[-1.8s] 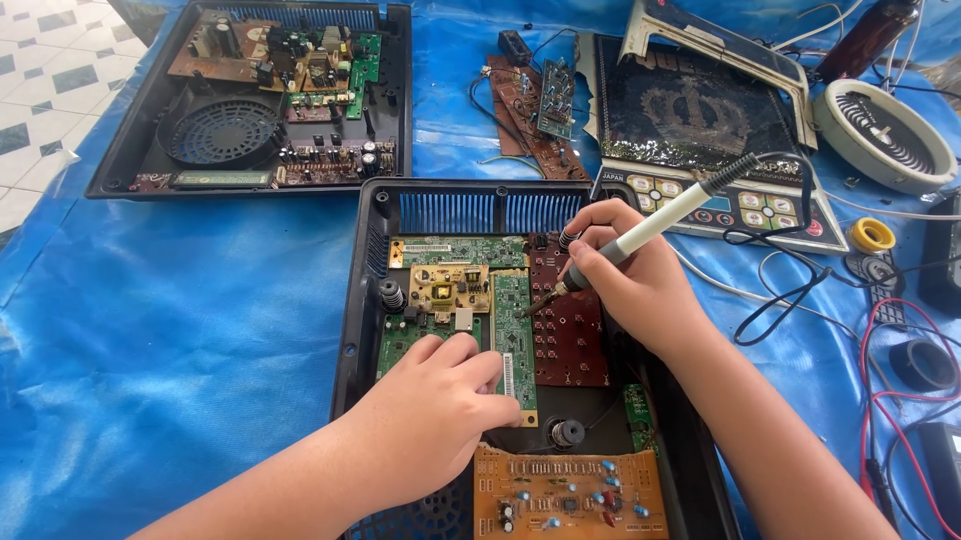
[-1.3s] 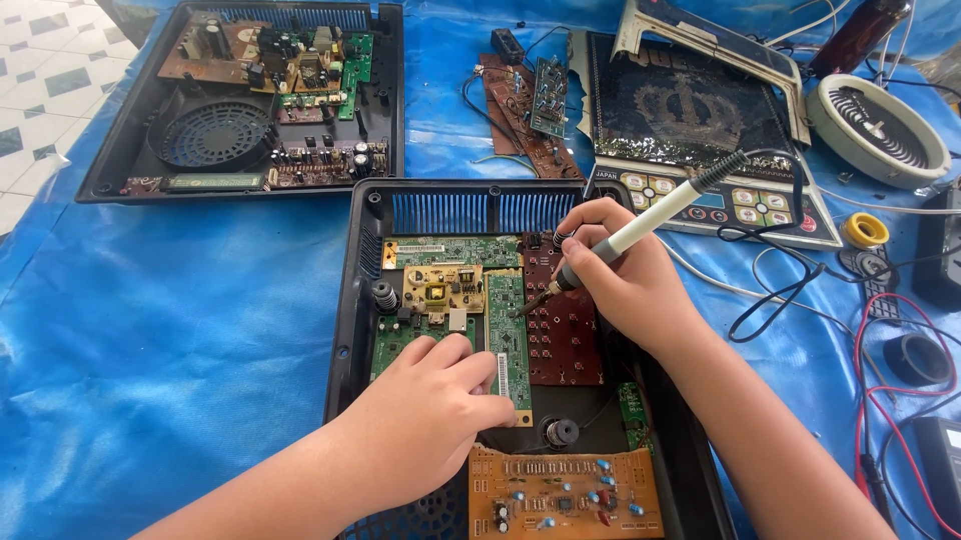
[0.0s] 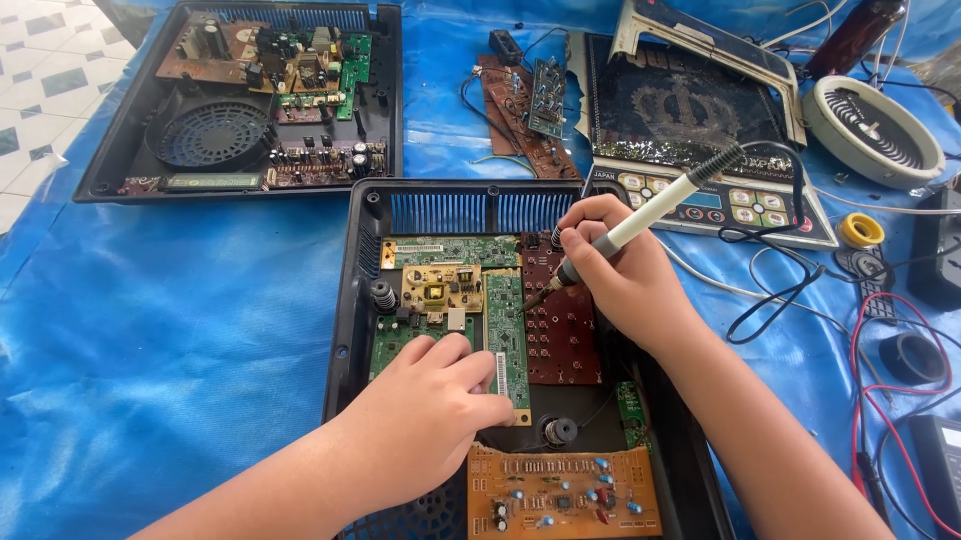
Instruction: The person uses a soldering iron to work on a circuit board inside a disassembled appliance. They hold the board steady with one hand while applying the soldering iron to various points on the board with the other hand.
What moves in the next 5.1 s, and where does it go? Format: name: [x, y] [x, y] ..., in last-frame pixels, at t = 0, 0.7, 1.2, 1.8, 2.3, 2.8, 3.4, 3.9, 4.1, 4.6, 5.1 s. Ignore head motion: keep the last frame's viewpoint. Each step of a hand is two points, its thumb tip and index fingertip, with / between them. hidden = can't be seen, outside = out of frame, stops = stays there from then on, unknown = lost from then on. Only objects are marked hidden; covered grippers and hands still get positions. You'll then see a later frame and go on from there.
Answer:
white and grey soldering iron: [632, 226] [629, 229] [626, 230] [624, 235] [619, 248] stops
left hand: [462, 409]/[496, 421] [463, 411]/[496, 421] [466, 414]/[497, 419] [465, 416]/[498, 420] [476, 420]/[492, 425] [480, 419]/[491, 424] [480, 420]/[497, 423] [472, 417]/[490, 421] [474, 419]/[492, 423] [471, 422]/[497, 421] [463, 412]/[500, 422]
right hand: [564, 236]/[563, 235] [561, 236]/[557, 232] [557, 237]/[555, 232] [553, 245]/[547, 240] [542, 262]/[535, 261] [542, 267]/[533, 265] [541, 269]/[536, 265] [544, 266]/[544, 268] [546, 263]/[544, 266] [544, 271]/[538, 266] [542, 274]/[536, 269]

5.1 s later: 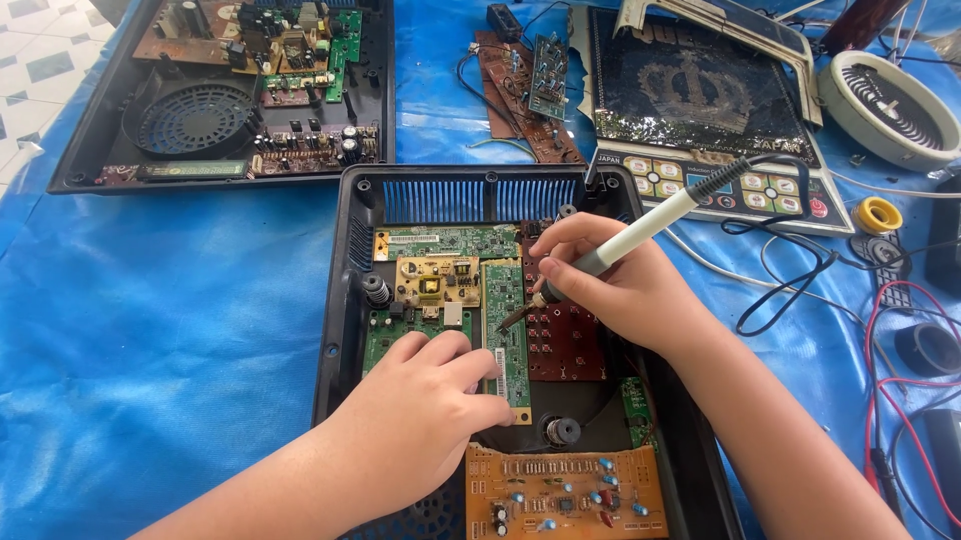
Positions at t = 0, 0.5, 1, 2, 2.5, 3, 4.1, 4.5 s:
white and grey soldering iron: [625, 240] [621, 245] [622, 245] [644, 221] [644, 222] [647, 222] [632, 235] [642, 231]
left hand: [461, 411]/[500, 421] [458, 413]/[498, 419] [457, 412]/[498, 418] [472, 414]/[498, 422] [476, 414]/[501, 420] [482, 423]/[505, 419] [477, 419]/[498, 419] [470, 419]/[493, 421]
right hand: [543, 266]/[537, 261] [540, 269]/[532, 262] [539, 268]/[536, 265] [566, 226]/[568, 232] [565, 227]/[566, 231] [568, 225]/[568, 231] [554, 245]/[550, 240] [565, 237]/[559, 238]

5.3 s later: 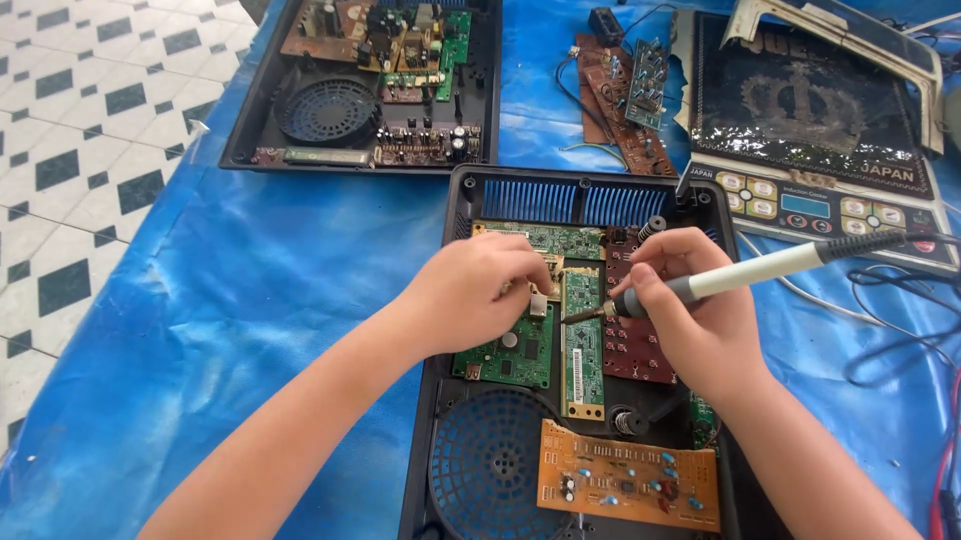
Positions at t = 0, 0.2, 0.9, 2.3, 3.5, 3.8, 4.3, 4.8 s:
white and grey soldering iron: [721, 279] [708, 294] [689, 287] [675, 306] [671, 316] stops
left hand: [514, 276]/[539, 293] [528, 291]/[542, 295] [519, 294]/[547, 307] [539, 304]/[547, 300] stops
right hand: [637, 265]/[629, 260] [625, 281]/[618, 271] [621, 286]/[617, 281] [596, 296]/[593, 298] [589, 314]/[586, 310] [592, 309]/[588, 308] [590, 310]/[590, 305] [588, 314]/[582, 309]

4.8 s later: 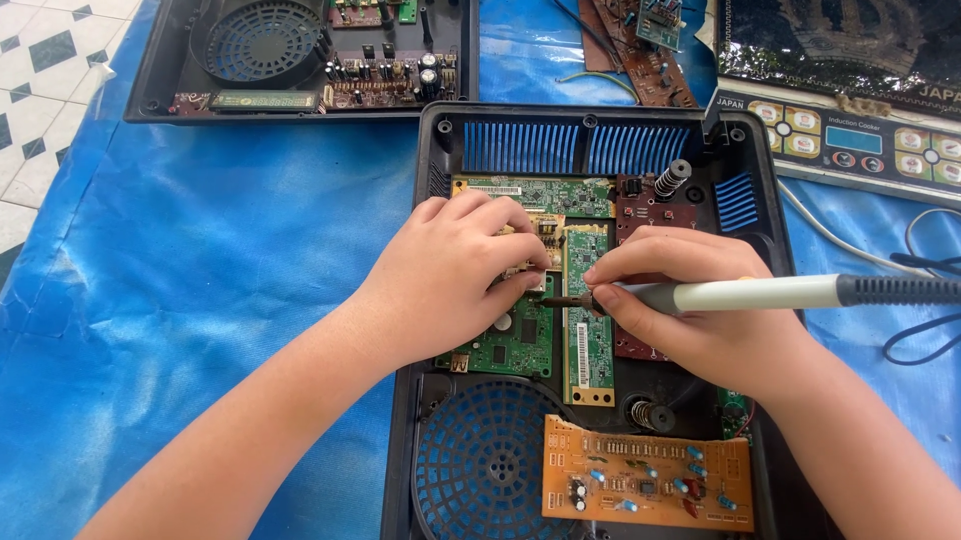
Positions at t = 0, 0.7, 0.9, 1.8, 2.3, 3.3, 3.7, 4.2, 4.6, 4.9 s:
right hand: [599, 293]/[592, 286] [603, 287]/[600, 284] [607, 283]/[603, 281] [602, 291]/[597, 290] [604, 291]/[600, 286] [597, 301]/[591, 297] [596, 303]/[590, 299] [603, 297]/[599, 293] [598, 305]/[600, 305] [597, 312]/[600, 314]

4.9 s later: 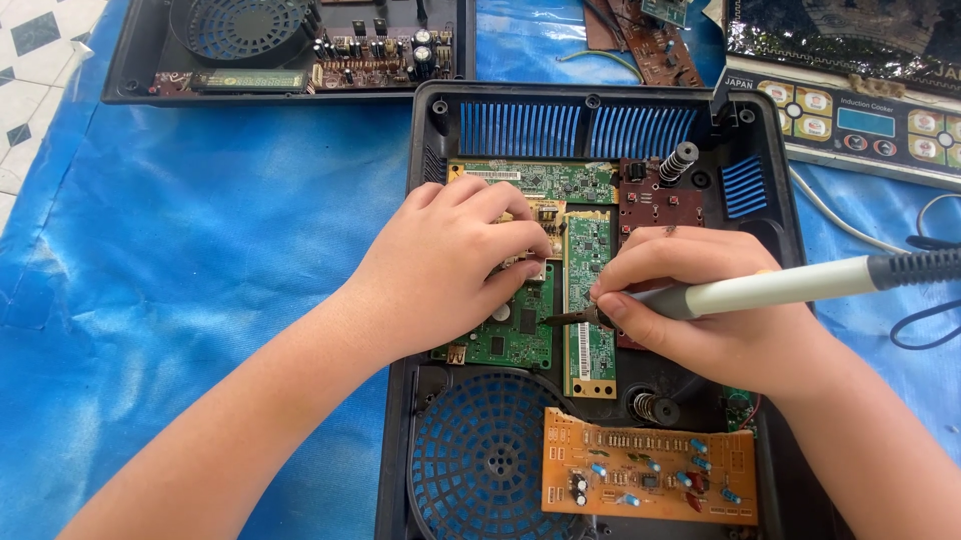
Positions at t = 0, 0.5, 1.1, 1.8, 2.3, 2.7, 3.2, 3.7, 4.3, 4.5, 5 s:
right hand: [600, 302]/[604, 304] [598, 320]/[593, 315] [596, 320]/[590, 315] [612, 310]/[606, 287] [597, 315]/[591, 283] [605, 300]/[600, 284] [610, 293]/[611, 281] [605, 313]/[606, 305] [608, 302]/[606, 295] [605, 308]/[606, 300] [617, 294]/[613, 287]

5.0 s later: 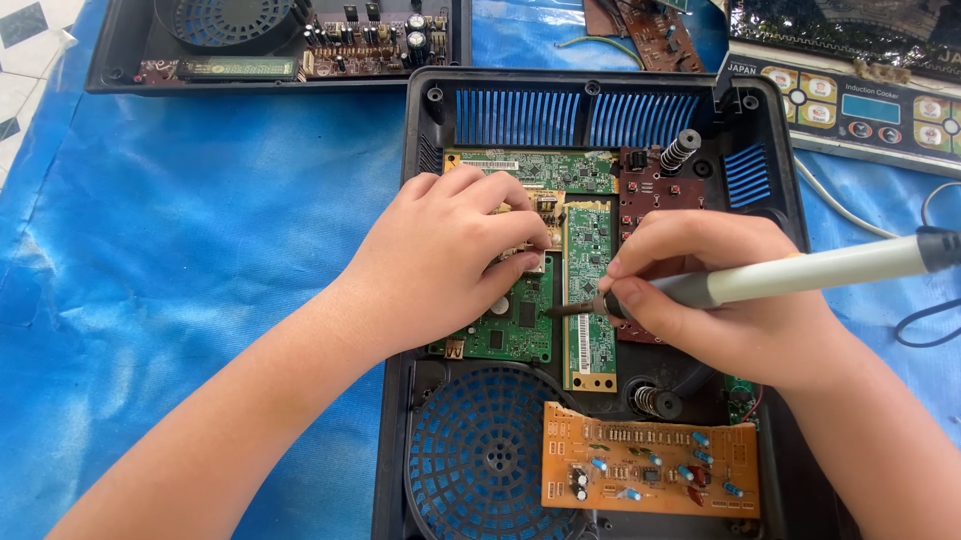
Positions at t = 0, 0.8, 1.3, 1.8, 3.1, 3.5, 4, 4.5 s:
white and grey soldering iron: [746, 280] [732, 293] [741, 287] [732, 294] [738, 285] [733, 287] [738, 285] [728, 287]
left hand: [531, 256]/[535, 250] [533, 257]/[536, 250] [533, 258]/[536, 250] [533, 257]/[536, 250] [532, 256]/[536, 250] [532, 258]/[535, 250] [532, 256]/[536, 251] [545, 294]/[538, 250]
right hand: [618, 286]/[614, 279] [610, 302]/[604, 298] [623, 295]/[615, 290] [610, 306]/[604, 305] [626, 297]/[621, 292] [611, 301]/[616, 287] [615, 298]/[615, 280] [608, 303]/[605, 290]

